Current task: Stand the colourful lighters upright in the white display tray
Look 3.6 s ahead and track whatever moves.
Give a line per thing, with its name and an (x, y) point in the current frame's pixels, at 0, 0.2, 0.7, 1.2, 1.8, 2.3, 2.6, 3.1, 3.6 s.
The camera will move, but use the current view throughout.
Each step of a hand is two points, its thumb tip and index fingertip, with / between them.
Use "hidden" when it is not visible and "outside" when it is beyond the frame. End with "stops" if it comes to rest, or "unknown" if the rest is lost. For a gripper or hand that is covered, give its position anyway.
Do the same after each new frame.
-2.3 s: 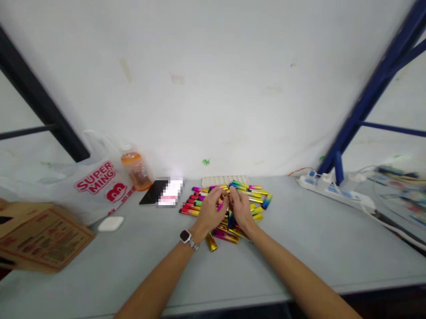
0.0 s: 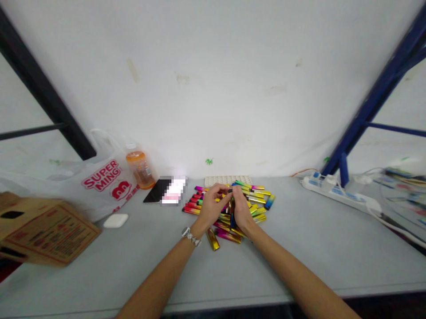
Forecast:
green and gold lighter: (228, 192) (223, 181) (226, 171) stops
blue and gold lighter: hidden (240, 188) (240, 188) (240, 188) (240, 188) (240, 188) (240, 188) (238, 186) (237, 176)
left hand: (231, 193)/(230, 190) (224, 179)/(223, 177) (227, 169)/(229, 167) (227, 168)/(228, 167) (226, 169)/(228, 167) (224, 171)/(228, 168) (224, 174)/(230, 167) (222, 177)/(224, 172) (222, 185)/(224, 186)

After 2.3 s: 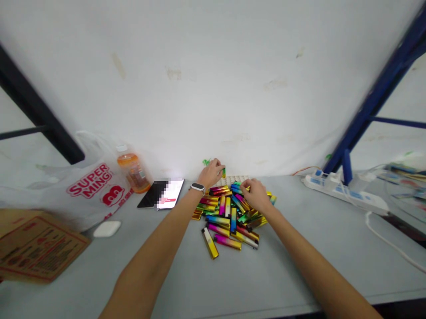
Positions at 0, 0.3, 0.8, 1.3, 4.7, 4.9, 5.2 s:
blue and gold lighter: (238, 191) (238, 191) (236, 188) (234, 179) (239, 207) stops
left hand: (222, 172)/(226, 168) (221, 175)/(227, 168) (220, 178)/(221, 173) (219, 188)/(221, 188) (232, 203)/(234, 200) stops
right hand: (243, 187)/(242, 189) (243, 192)/(238, 191) (240, 193)/(239, 192) (232, 182)/(237, 186) unknown

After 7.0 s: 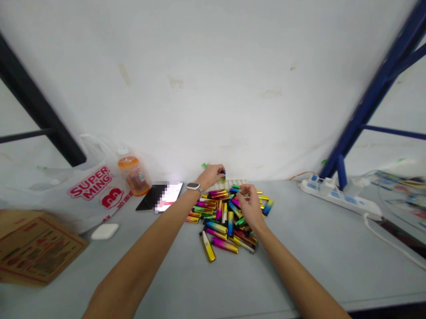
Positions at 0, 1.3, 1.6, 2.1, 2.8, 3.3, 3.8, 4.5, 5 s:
blue and gold lighter: (235, 191) (235, 191) (235, 191) (237, 190) (232, 186) (232, 207) stops
left hand: (224, 175)/(226, 173) (223, 175)/(225, 173) (223, 176)/(225, 174) (221, 176)/(226, 173) (213, 187)/(222, 184) (224, 202)/(228, 199) (228, 210)/(232, 203) stops
right hand: (239, 193)/(240, 188) (244, 190)/(244, 187) (242, 190)/(241, 188) (239, 193)/(237, 190) (231, 190)/(231, 189) (231, 195)/(231, 210) (231, 199)/(234, 214) (232, 200)/(231, 210) (230, 198)/(232, 211)

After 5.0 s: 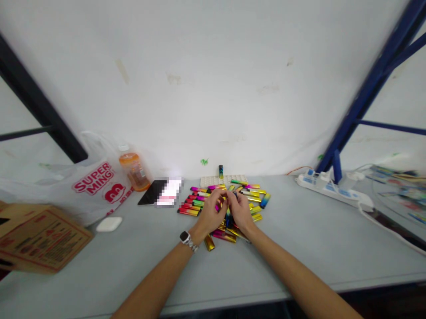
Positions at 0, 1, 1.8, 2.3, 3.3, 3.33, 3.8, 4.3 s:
blue and gold lighter: (228, 197) (227, 196) (226, 196) (229, 194) (221, 174) stops
left hand: (226, 200)/(230, 195) (226, 200)/(231, 193) (225, 200)/(232, 190) (231, 196)/(231, 188) (222, 173)/(223, 170) (222, 173)/(223, 170) (218, 174)/(225, 171) (217, 180)/(222, 173)
right hand: (228, 192)/(229, 203) (230, 194)/(228, 202) (225, 194)/(223, 196) (230, 196)/(229, 190) (239, 183)/(237, 184) (240, 183)/(237, 184) (240, 188)/(237, 187) (237, 183)/(237, 181)

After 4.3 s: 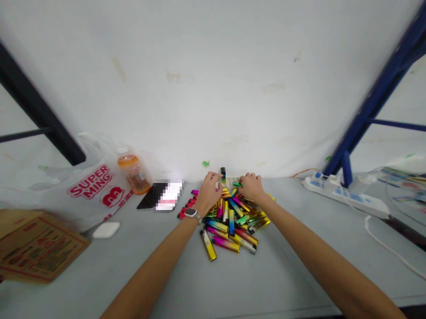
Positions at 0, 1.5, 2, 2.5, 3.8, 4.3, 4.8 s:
green and gold lighter: (239, 184) (233, 203) (232, 204) (231, 204) (230, 201) (223, 182) (225, 180)
left hand: (220, 184)/(225, 176) (230, 205)/(232, 211) (229, 205)/(232, 210) (228, 204)/(231, 210) (231, 206)/(233, 195) (225, 181)/(225, 176) (226, 178)/(228, 175)
right hand: (241, 186)/(241, 184) (236, 198)/(235, 208) (234, 198)/(234, 208) (234, 198)/(232, 207) (231, 200)/(228, 201) (256, 184)/(249, 185) (255, 185)/(247, 193)

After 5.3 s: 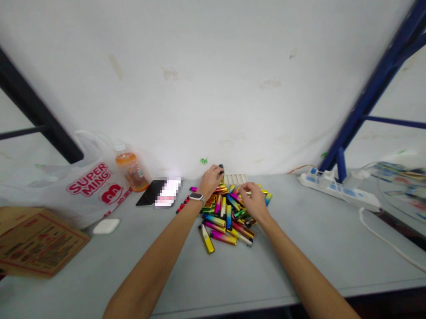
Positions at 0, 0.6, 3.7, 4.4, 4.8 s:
magenta and gold lighter: (236, 194) (244, 195) (230, 201) stops
left hand: (224, 174)/(226, 172) (224, 179)/(224, 176) (225, 197)/(231, 192) (226, 197)/(231, 191) (224, 195)/(227, 187)
right hand: (241, 189)/(240, 193) (238, 199)/(240, 200) (229, 191)/(227, 205) (226, 197)/(227, 203) (233, 187)/(228, 199)

